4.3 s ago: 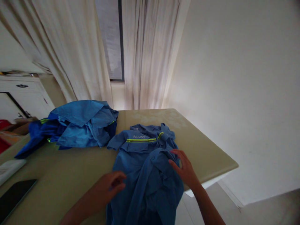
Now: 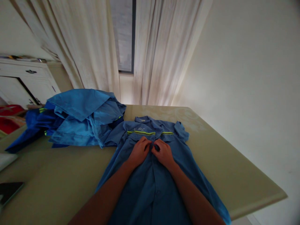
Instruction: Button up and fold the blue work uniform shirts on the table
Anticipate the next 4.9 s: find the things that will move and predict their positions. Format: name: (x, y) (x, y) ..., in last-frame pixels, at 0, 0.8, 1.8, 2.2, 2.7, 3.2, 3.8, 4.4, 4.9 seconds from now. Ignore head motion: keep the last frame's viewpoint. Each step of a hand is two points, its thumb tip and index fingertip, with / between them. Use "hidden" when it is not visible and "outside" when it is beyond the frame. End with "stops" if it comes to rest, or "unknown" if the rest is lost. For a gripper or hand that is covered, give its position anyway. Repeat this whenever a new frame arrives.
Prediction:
blue work shirt with yellow chest stripe: (153, 169) (155, 171) (155, 171) (155, 171) (155, 170) (155, 170) (155, 170) (154, 177) (154, 172)
left hand: (148, 145)/(153, 144) (144, 142)/(149, 139) (155, 156)/(155, 151) (153, 155)/(151, 155) (154, 156)/(151, 155) (153, 154)/(152, 153) (147, 152)/(153, 150) (160, 172)/(160, 174) (160, 177)/(160, 177)
right hand: (154, 147)/(153, 148) (166, 138)/(165, 140) (158, 152)/(157, 148) (156, 154)/(156, 153) (157, 154)/(156, 154) (158, 153)/(157, 153) (162, 146)/(163, 148) (158, 178)/(164, 178) (164, 177)/(164, 180)

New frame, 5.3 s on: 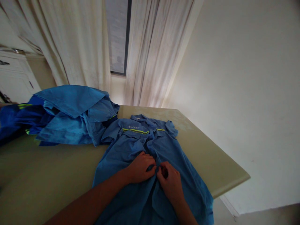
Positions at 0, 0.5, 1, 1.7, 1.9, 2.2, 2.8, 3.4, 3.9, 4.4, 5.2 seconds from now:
right hand: (160, 170)/(159, 171) (161, 168)/(162, 173) (160, 170)/(159, 172) (159, 170)/(158, 173) (161, 169)/(160, 172) (159, 170)/(158, 173) (159, 169)/(159, 173) (159, 171)/(159, 174) (161, 172)/(160, 174) (159, 174)/(159, 178) (158, 175)/(160, 178)

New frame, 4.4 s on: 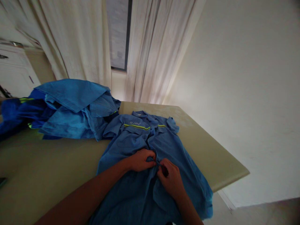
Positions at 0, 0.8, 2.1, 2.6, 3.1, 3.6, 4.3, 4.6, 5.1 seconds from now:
blue work shirt with yellow chest stripe: (151, 164) (151, 164) (151, 164) (150, 164) (152, 170) (151, 171) stops
left hand: (155, 164)/(154, 164) (156, 164)/(155, 166) (158, 168)/(156, 165) (158, 166)/(156, 165) (164, 215)/(172, 193) (134, 221)/(137, 202) outside (147, 211)/(153, 201) (138, 177)/(136, 160)
right hand: (160, 168)/(161, 171) (159, 169)/(161, 171) (159, 169)/(159, 171) (159, 166)/(161, 169) (181, 179)/(176, 175) (171, 220)/(168, 182) (186, 224)/(173, 203) outside/(173, 223) (170, 160)/(166, 152)

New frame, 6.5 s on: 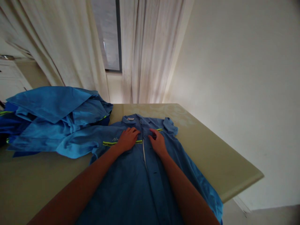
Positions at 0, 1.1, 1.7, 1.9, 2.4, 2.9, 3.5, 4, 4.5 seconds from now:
right hand: (149, 135)/(149, 130) (142, 133)/(145, 129) (141, 134)/(140, 135) (141, 136)/(140, 135) (140, 135)/(139, 137) (140, 136)/(138, 136) (139, 135)/(137, 135) (140, 134)/(138, 133) (147, 144)/(149, 143)

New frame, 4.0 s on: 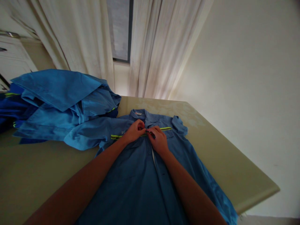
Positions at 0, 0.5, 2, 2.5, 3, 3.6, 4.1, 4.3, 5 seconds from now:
left hand: (145, 130)/(144, 127) (146, 127)/(148, 127) (148, 141)/(148, 140) (149, 140)/(152, 136) (149, 140)/(151, 141) (148, 140)/(150, 140) (148, 138)/(150, 138) (148, 139)/(149, 138) (151, 137)/(151, 137)
right hand: (150, 131)/(148, 130) (156, 142)/(158, 141) (153, 141)/(151, 139) (155, 137)/(153, 137) (154, 139)/(153, 136) (153, 140)/(151, 139) (153, 138)/(150, 140) (152, 139)/(151, 139) (153, 138)/(152, 138)

